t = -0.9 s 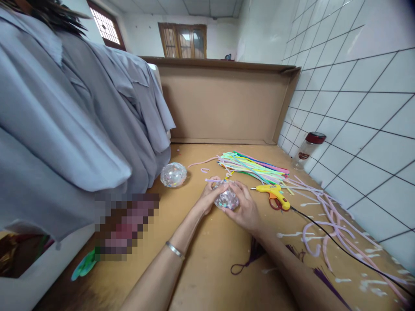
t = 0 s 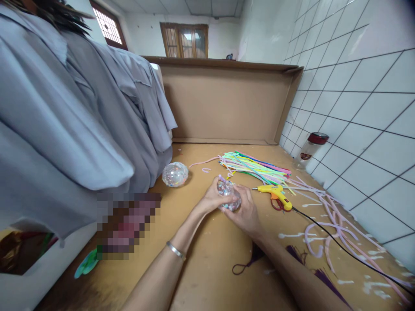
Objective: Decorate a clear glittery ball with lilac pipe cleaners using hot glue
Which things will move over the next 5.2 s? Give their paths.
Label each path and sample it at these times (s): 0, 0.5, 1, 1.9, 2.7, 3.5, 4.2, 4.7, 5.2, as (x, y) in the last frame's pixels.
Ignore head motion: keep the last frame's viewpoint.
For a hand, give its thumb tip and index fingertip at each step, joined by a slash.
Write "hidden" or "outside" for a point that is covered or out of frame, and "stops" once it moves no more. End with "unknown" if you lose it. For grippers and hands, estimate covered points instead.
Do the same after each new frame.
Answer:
clear glittery ball with lilac pipe cleaner trim: (229, 195) (229, 192) (234, 196) (233, 195) (232, 195) (234, 195) (234, 194) (230, 186) (229, 184)
left hand: (236, 199)/(226, 184) (235, 201)/(226, 183) (238, 207)/(234, 188) (239, 206)/(233, 186) (239, 205)/(232, 187) (240, 205)/(235, 186) (239, 204)/(234, 186) (237, 192)/(227, 177) (236, 191)/(227, 176)
right hand: (224, 206)/(232, 186) (232, 202)/(233, 188) (241, 194)/(235, 188) (242, 193)/(241, 196) (241, 195)/(238, 198) (240, 197)/(245, 207) (240, 195)/(239, 203) (265, 160)/(262, 169) (236, 176)/(235, 172)

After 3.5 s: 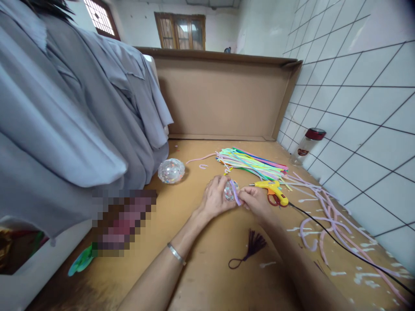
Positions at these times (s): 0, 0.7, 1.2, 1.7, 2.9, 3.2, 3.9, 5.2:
clear glittery ball with lilac pipe cleaner trim: (231, 191) (231, 190) (227, 182) (226, 181) (228, 183) (229, 185) (232, 187) (233, 187)
yellow hot glue gun: (272, 188) (272, 188) (272, 188) (272, 188) (267, 179) (267, 170) (258, 171) (258, 172)
left hand: (237, 201)/(231, 183) (235, 200)/(231, 182) (234, 188)/(224, 173) (232, 187)/(223, 173) (234, 188)/(223, 174) (235, 189)/(225, 175) (239, 193)/(230, 176) (240, 193)/(231, 176)
right hand: (236, 193)/(241, 203) (237, 191)/(235, 199) (262, 156)/(259, 165) (233, 173)/(232, 168) (264, 181)/(273, 183) (263, 174)/(272, 171) (259, 177)/(265, 174) (258, 177)/(263, 174)

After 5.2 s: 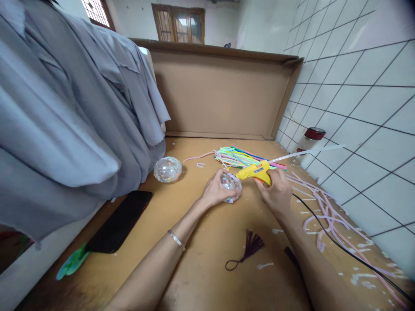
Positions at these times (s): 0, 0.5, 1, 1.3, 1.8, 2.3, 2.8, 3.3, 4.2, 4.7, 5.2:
yellow hot glue gun: (257, 172) (257, 172) (257, 172) (257, 172) (257, 172) (257, 173) (257, 172) (266, 172) (264, 184) (267, 188) (267, 188)
right hand: (257, 177)/(262, 174) (256, 177)/(261, 175) (257, 177)/(262, 174) (257, 178)/(262, 174) (257, 177)/(262, 174) (256, 177)/(261, 176) (256, 177)/(262, 176) (260, 176)/(267, 179) (260, 180)/(265, 179) (231, 175)/(226, 176) (234, 179)/(231, 181)

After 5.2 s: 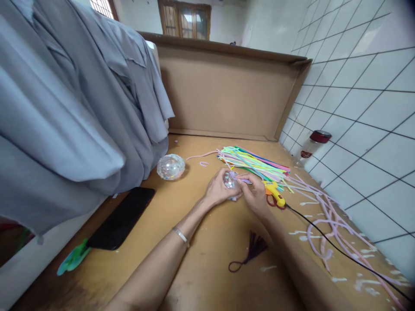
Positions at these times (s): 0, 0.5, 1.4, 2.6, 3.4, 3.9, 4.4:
right hand: (240, 180)/(237, 181) (240, 179)/(239, 180) (241, 182)/(237, 183) (240, 183)/(237, 184) (238, 185)/(234, 187) stops

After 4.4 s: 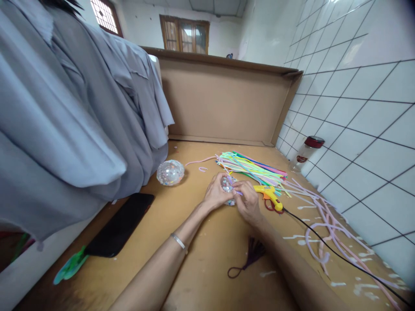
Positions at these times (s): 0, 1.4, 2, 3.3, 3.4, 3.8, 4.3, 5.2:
right hand: (236, 192)/(231, 194) (235, 191)/(231, 192) (235, 190)/(231, 191) (237, 188)/(233, 185) (238, 187)/(234, 182) (235, 188)/(238, 173) (227, 195)/(231, 175) (229, 196)/(230, 179)

